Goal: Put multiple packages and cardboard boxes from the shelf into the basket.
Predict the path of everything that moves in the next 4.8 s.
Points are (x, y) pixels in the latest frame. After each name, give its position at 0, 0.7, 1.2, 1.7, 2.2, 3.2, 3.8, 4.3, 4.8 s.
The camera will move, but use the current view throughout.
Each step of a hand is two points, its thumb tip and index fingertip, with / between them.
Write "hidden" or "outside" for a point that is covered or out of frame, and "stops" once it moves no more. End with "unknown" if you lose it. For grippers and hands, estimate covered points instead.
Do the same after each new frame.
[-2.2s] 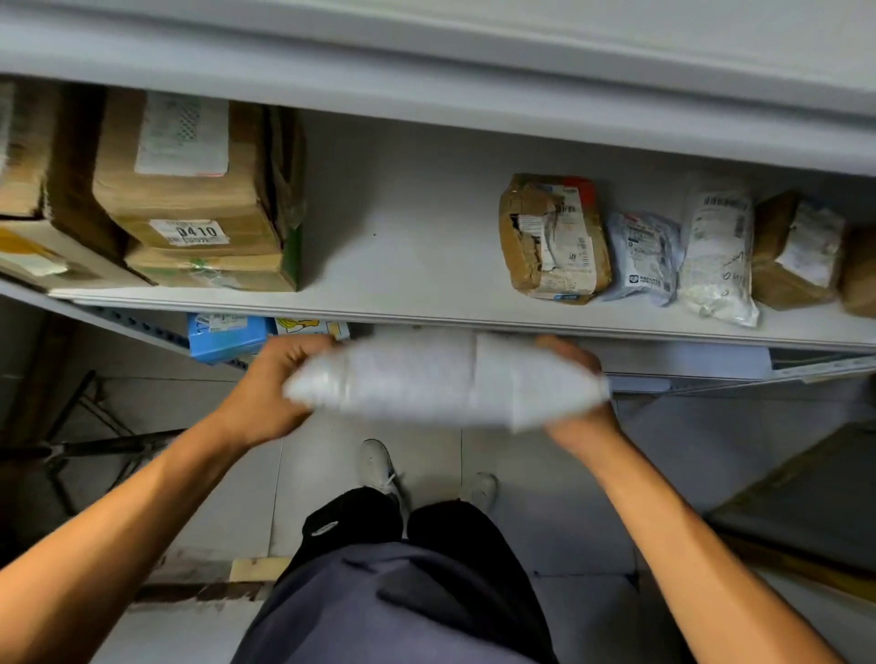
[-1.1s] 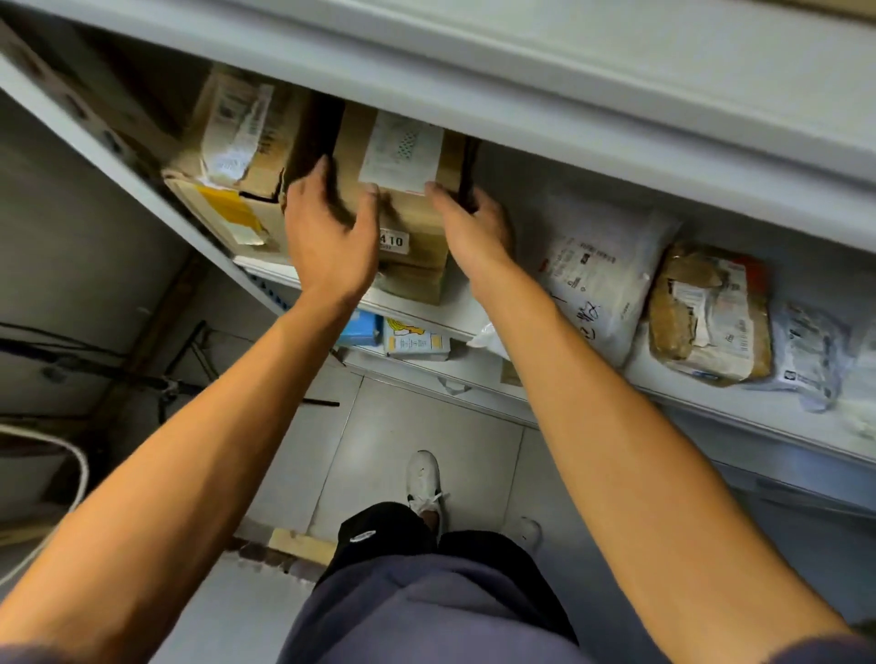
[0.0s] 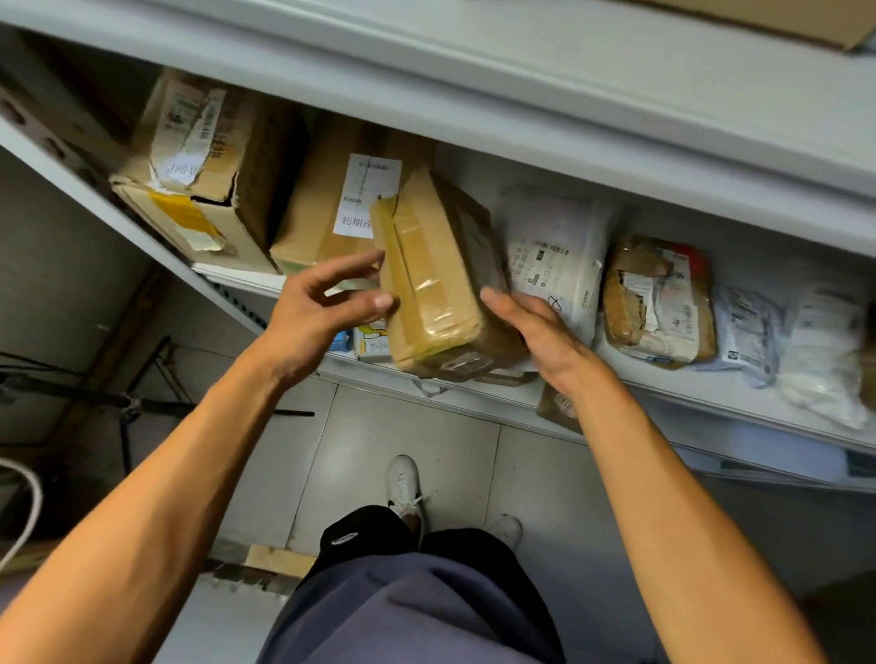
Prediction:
cardboard box labeled 0410: (441, 278) (431, 281) (417, 288) (455, 253) (473, 292) (479, 353) (562, 262) (676, 297) (675, 287)
left hand: (394, 305)/(382, 256) (385, 267)/(383, 282) (349, 275)/(393, 287) (342, 217)/(421, 282) (397, 242)/(430, 277) (418, 387)/(413, 306) (502, 188)/(525, 236) (666, 257)/(629, 257) (447, 251)/(452, 245)
right hand: (473, 287)/(467, 302) (458, 398)/(492, 285) (461, 376)/(491, 251) (509, 281)/(521, 232) (582, 285)/(576, 317) (518, 392)/(532, 352) (627, 259)/(647, 234) (719, 308)/(743, 283) (501, 290)/(497, 268)

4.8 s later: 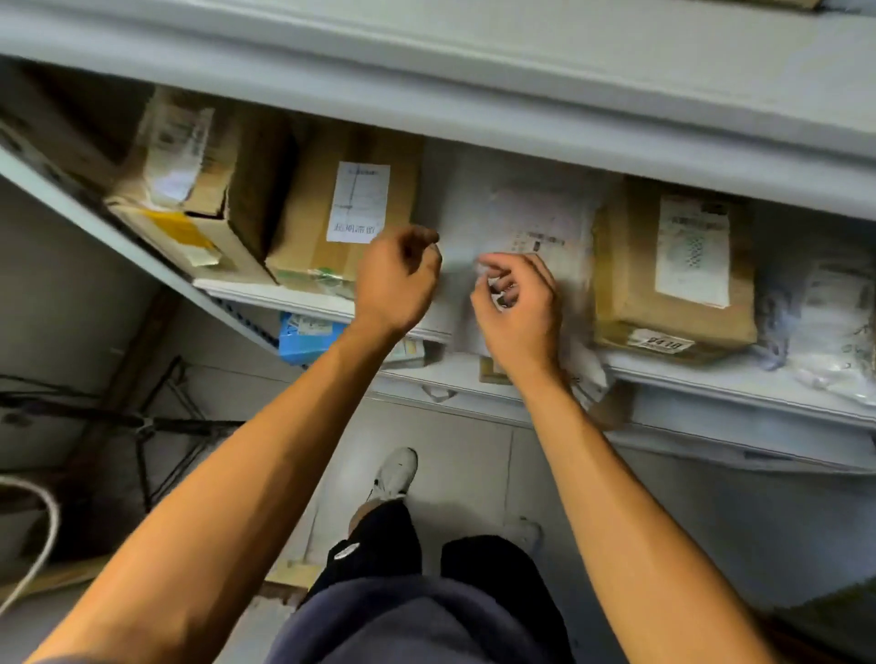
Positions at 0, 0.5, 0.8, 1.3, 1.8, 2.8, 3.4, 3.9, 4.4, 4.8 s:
flat cardboard box with green-printed tape: (348, 208) (323, 224) (327, 304) (428, 341) (688, 562) outside outside outside outside outside
left hand: (432, 249)/(438, 243) (315, 259)/(272, 246) (290, 282)/(267, 307) (375, 316)/(363, 307) (605, 459)/(585, 445) outside outside outside outside outside
right hand: (488, 284)/(483, 263) (376, 266)/(393, 265) (395, 303)/(430, 304) (503, 378)/(529, 363) (703, 622)/(718, 605) outside outside outside outside outside

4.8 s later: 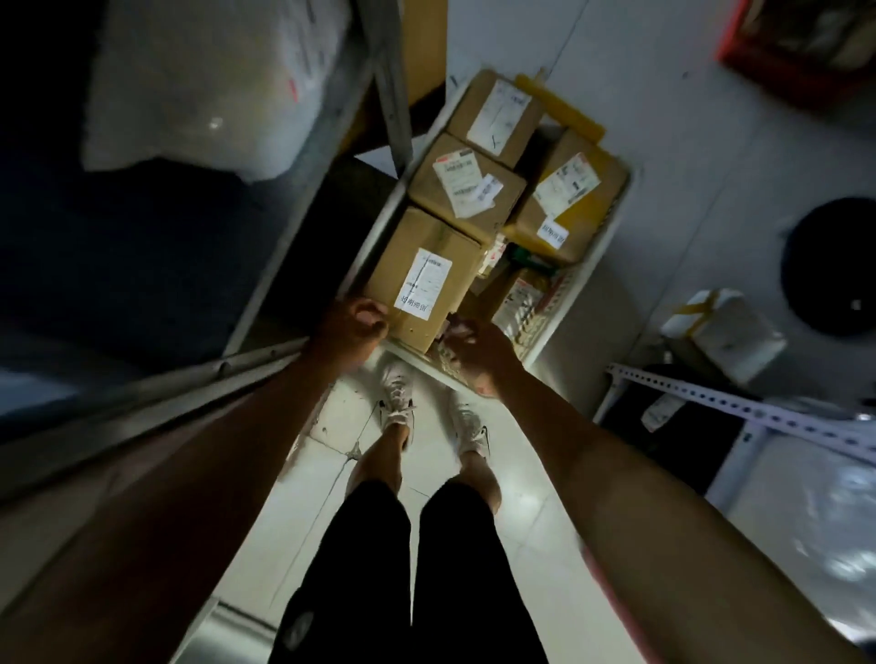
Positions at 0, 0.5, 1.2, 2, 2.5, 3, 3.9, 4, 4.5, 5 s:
left hand: (380, 325)/(382, 315) outside/(324, 644) outside outside outside outside outside outside outside outside
right hand: (444, 345)/(443, 338) (397, 641)/(391, 604) outside outside outside outside outside outside outside outside

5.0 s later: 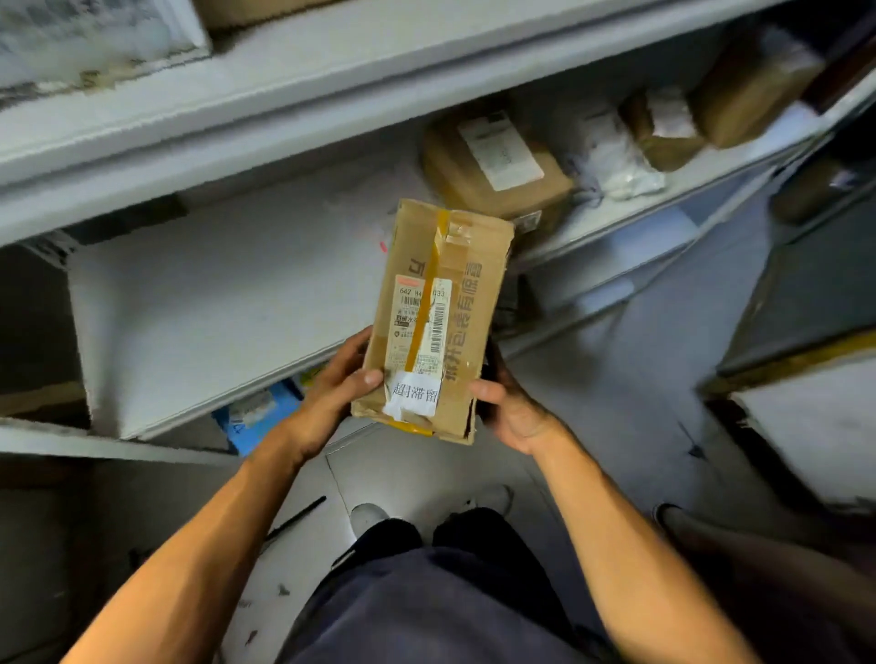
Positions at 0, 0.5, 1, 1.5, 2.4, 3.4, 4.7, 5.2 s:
worn cardboard box with yellow tape: (435, 322) (663, 336) outside outside outside outside outside hidden
left hand: (390, 372)/(384, 335) (651, 360)/(612, 335) (867, 406)/(826, 401) outside outside outside outside outside
right hand: (448, 395)/(461, 335) (683, 398)/(680, 357) outside/(874, 467) outside outside outside outside outside

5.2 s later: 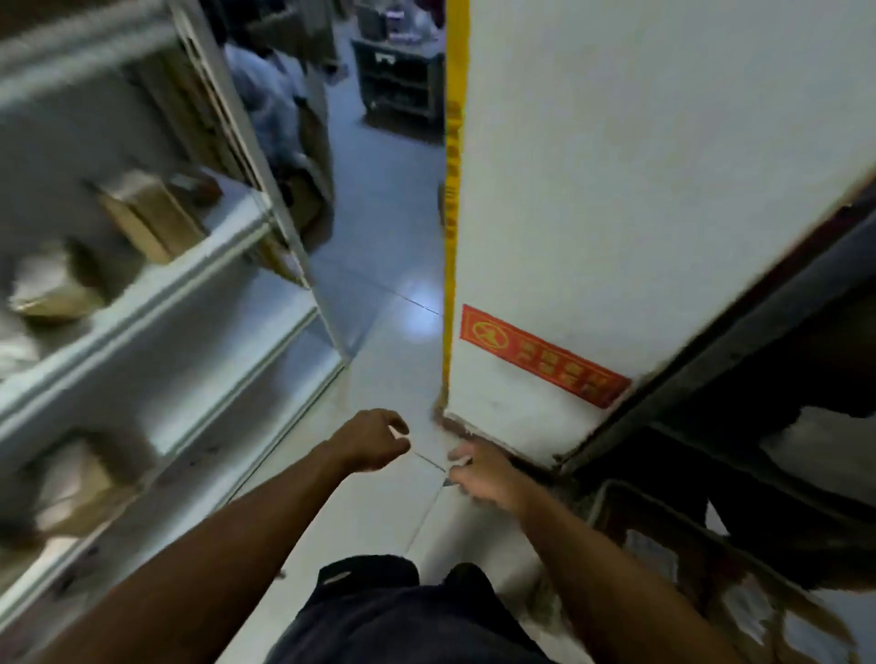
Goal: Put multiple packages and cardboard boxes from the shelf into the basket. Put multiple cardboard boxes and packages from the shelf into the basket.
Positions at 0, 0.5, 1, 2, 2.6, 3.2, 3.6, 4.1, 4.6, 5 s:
large cardboard box with handwriting and loose flap: hidden outside outside outside outside outside outside outside (134, 140) (186, 220)
left hand: (406, 443)/(404, 434) (134, 471)/(140, 469) outside outside outside outside outside outside (99, 289)/(118, 288) (199, 425)/(161, 363)
right hand: (453, 482)/(450, 472) (192, 468)/(197, 466) (2, 354)/(8, 357) outside outside outside outside outside/(183, 23) (308, 190)/(309, 217) (368, 306)/(329, 261)

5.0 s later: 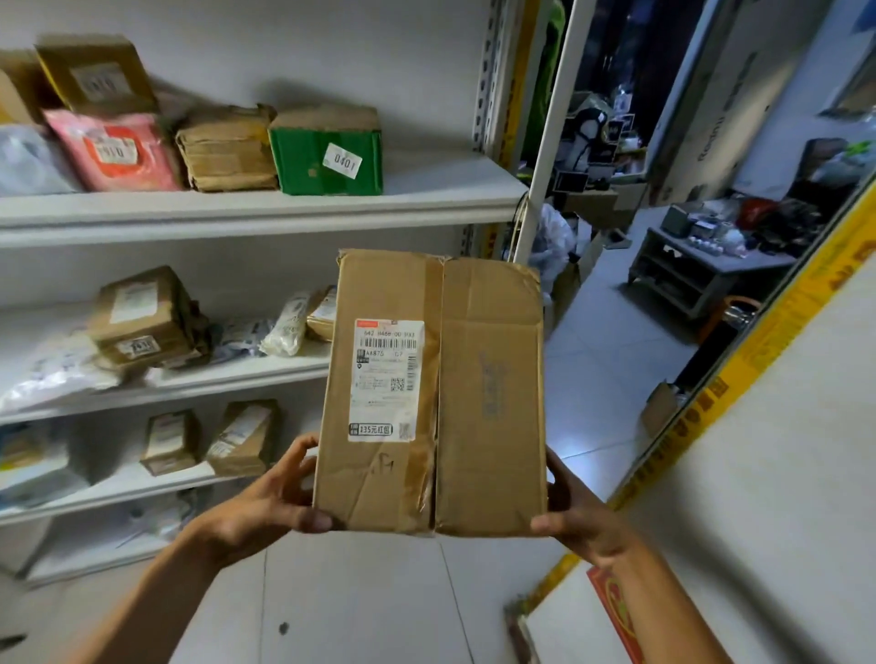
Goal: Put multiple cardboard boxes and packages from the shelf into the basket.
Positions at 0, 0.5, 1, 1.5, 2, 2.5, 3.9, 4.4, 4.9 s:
large cardboard box with handwriting and loose flap: (433, 394) (411, 443) (396, 520) (423, 475) (408, 486) (423, 495) (375, 477) (369, 509) (375, 538)
left hand: (329, 529)/(346, 448) (331, 423)/(341, 451) (322, 528)/(332, 537) (269, 602)/(322, 508) (283, 522)/(314, 514) (300, 550)/(306, 533) (301, 530)/(313, 469) (282, 578)/(296, 554) (296, 515)/(317, 560)
right hand: (517, 532)/(513, 447) (506, 408)/(481, 461) (479, 520)/(466, 551) (487, 659)/(473, 550) (464, 662)/(467, 552) (480, 649)/(479, 565) (456, 495)/(453, 497) (462, 516)/(455, 512) (466, 527)/(449, 549)

